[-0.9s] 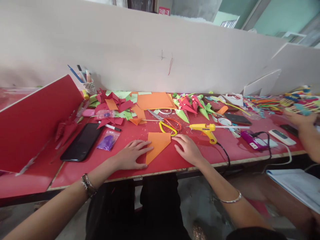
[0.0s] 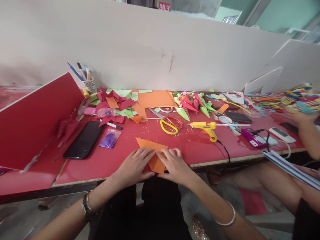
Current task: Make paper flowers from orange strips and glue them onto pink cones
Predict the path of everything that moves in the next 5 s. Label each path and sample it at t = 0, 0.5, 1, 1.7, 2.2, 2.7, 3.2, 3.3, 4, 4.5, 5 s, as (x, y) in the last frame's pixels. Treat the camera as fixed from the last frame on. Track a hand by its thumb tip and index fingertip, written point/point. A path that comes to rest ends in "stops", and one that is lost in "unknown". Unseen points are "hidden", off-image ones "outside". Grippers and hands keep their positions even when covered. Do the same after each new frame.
left hand: (153, 173)/(155, 153) (150, 169)/(155, 166) (141, 170)/(145, 160) (140, 162)/(143, 160) (140, 156)/(134, 160) (135, 157)/(130, 159) (138, 162)/(150, 158) (139, 162)/(150, 157) (126, 164)/(140, 159) (125, 164)/(140, 159) (128, 163)/(140, 159)
right hand: (158, 174)/(157, 153) (158, 166)/(154, 159) (157, 164)/(150, 160) (153, 160)/(151, 160) (151, 155)/(154, 155) (151, 154)/(154, 153) (152, 154)/(155, 153) (152, 153)/(155, 153) (151, 154)/(155, 153) (154, 155)/(157, 143) (163, 153)/(159, 145)

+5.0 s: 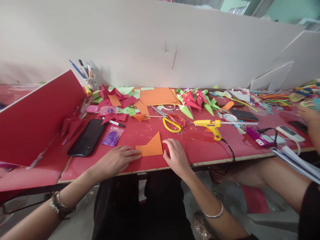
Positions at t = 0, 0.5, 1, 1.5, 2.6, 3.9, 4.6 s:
orange folded paper sheet: (152, 147) (152, 158) (151, 163) (156, 145) (147, 148) (152, 150) (153, 152)
left hand: (131, 161)/(143, 157) (147, 172)/(152, 153) (145, 152)/(142, 155) (125, 139)/(126, 142) (134, 143)/(133, 146) (149, 142)/(146, 145) (140, 137)/(135, 150)
right hand: (166, 151)/(162, 143) (154, 173)/(151, 160) (151, 150)/(150, 154) (162, 136)/(160, 140) (155, 138)/(159, 147) (153, 139)/(151, 141) (160, 141)/(157, 143)

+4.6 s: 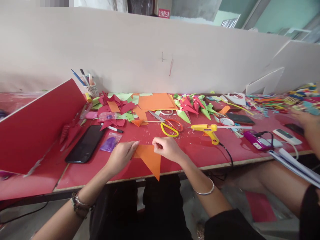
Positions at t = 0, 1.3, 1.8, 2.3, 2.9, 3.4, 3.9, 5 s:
orange folded paper sheet: (150, 158) (140, 126) (148, 134) (146, 135) (145, 134) (145, 130) (143, 128) (135, 119)
left hand: (137, 143)/(132, 156) (140, 119)/(140, 119) (142, 125)/(145, 122) (143, 124)/(140, 131) (141, 122)/(138, 129) (140, 123)/(139, 128) (138, 122)/(137, 127) (145, 125)/(142, 138)
right hand: (157, 146)/(154, 148) (153, 119)/(156, 125) (151, 125)/(157, 128) (150, 124)/(157, 129) (151, 123)/(158, 129) (151, 123)/(157, 128) (155, 120)/(161, 126) (151, 123)/(158, 129)

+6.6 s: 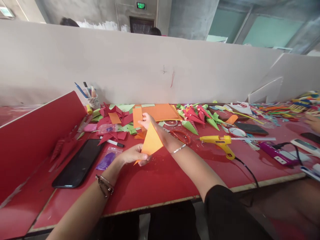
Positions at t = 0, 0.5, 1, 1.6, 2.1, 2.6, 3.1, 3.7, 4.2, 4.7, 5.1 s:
orange folded paper sheet: (151, 141) (150, 138) (153, 144) (155, 140) (155, 137) (149, 135) (149, 137) (151, 141) (149, 138) (147, 134) (151, 159)
orange paper strip: (138, 117) (129, 118) stops
left hand: (149, 158)/(144, 162) (148, 152)/(142, 158) (150, 161)/(143, 164) (159, 153)/(158, 143) (159, 150)/(158, 141) (156, 146)/(150, 133) (157, 147)/(151, 132) (158, 148)/(153, 137) (153, 141)/(154, 144) (139, 132)/(140, 136) (146, 157)/(146, 151)
right hand: (137, 122)/(139, 116) (149, 115)/(142, 121) (159, 137)/(151, 136) (161, 132)/(155, 131) (161, 136)/(156, 133) (160, 136)/(158, 137) (157, 141)/(158, 144) (157, 145)/(155, 141) (158, 142)/(158, 144) (165, 133)/(165, 135) (168, 161)/(156, 159)

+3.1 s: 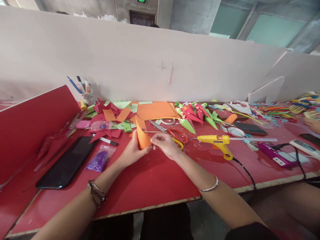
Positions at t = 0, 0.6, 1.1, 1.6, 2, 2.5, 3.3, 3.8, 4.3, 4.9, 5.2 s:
orange folded paper sheet: (143, 136) (145, 140) (143, 137) (141, 133) (144, 160) (151, 186) (150, 174) stops
left hand: (151, 146)/(145, 130) (153, 148)/(147, 136) (147, 140)/(148, 143) (132, 131)/(134, 135) (138, 157)/(140, 150) (144, 214)/(148, 182) (138, 181)/(133, 188) (138, 178)/(130, 187) (134, 183)/(136, 173) (128, 186)/(148, 170) (128, 187)/(148, 169)
right hand: (151, 140)/(152, 144) (150, 145)/(149, 140) (152, 141)/(152, 143) (160, 132)/(161, 134) (162, 162)/(149, 160) (166, 188)/(157, 186) (161, 173)/(165, 178) (161, 169)/(164, 174) (161, 169)/(164, 174) (161, 171)/(158, 164) (139, 205)/(132, 191)

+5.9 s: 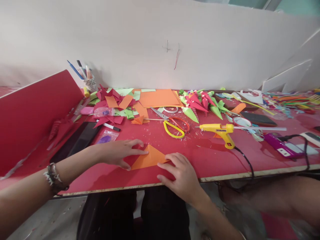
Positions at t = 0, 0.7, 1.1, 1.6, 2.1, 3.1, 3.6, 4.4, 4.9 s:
orange folded paper sheet: (149, 158) (149, 158) (151, 176) (145, 172) (148, 158) (145, 161) (147, 164) (147, 165) (146, 155)
left hand: (128, 167)/(148, 152) (128, 167)/(148, 153) (149, 196)/(157, 176) (142, 162)/(135, 167) (116, 136)/(114, 143) (134, 152)/(125, 168) (141, 153)/(136, 164) (141, 162)/(146, 157) (139, 151)/(134, 158)
right hand: (159, 175)/(159, 165) (160, 177)/(157, 155) (158, 184)/(153, 181) (151, 162)/(160, 173) (162, 149)/(170, 162) (172, 148)/(171, 153) (154, 172)/(148, 155) (152, 164)/(149, 157) (149, 182)/(145, 159)

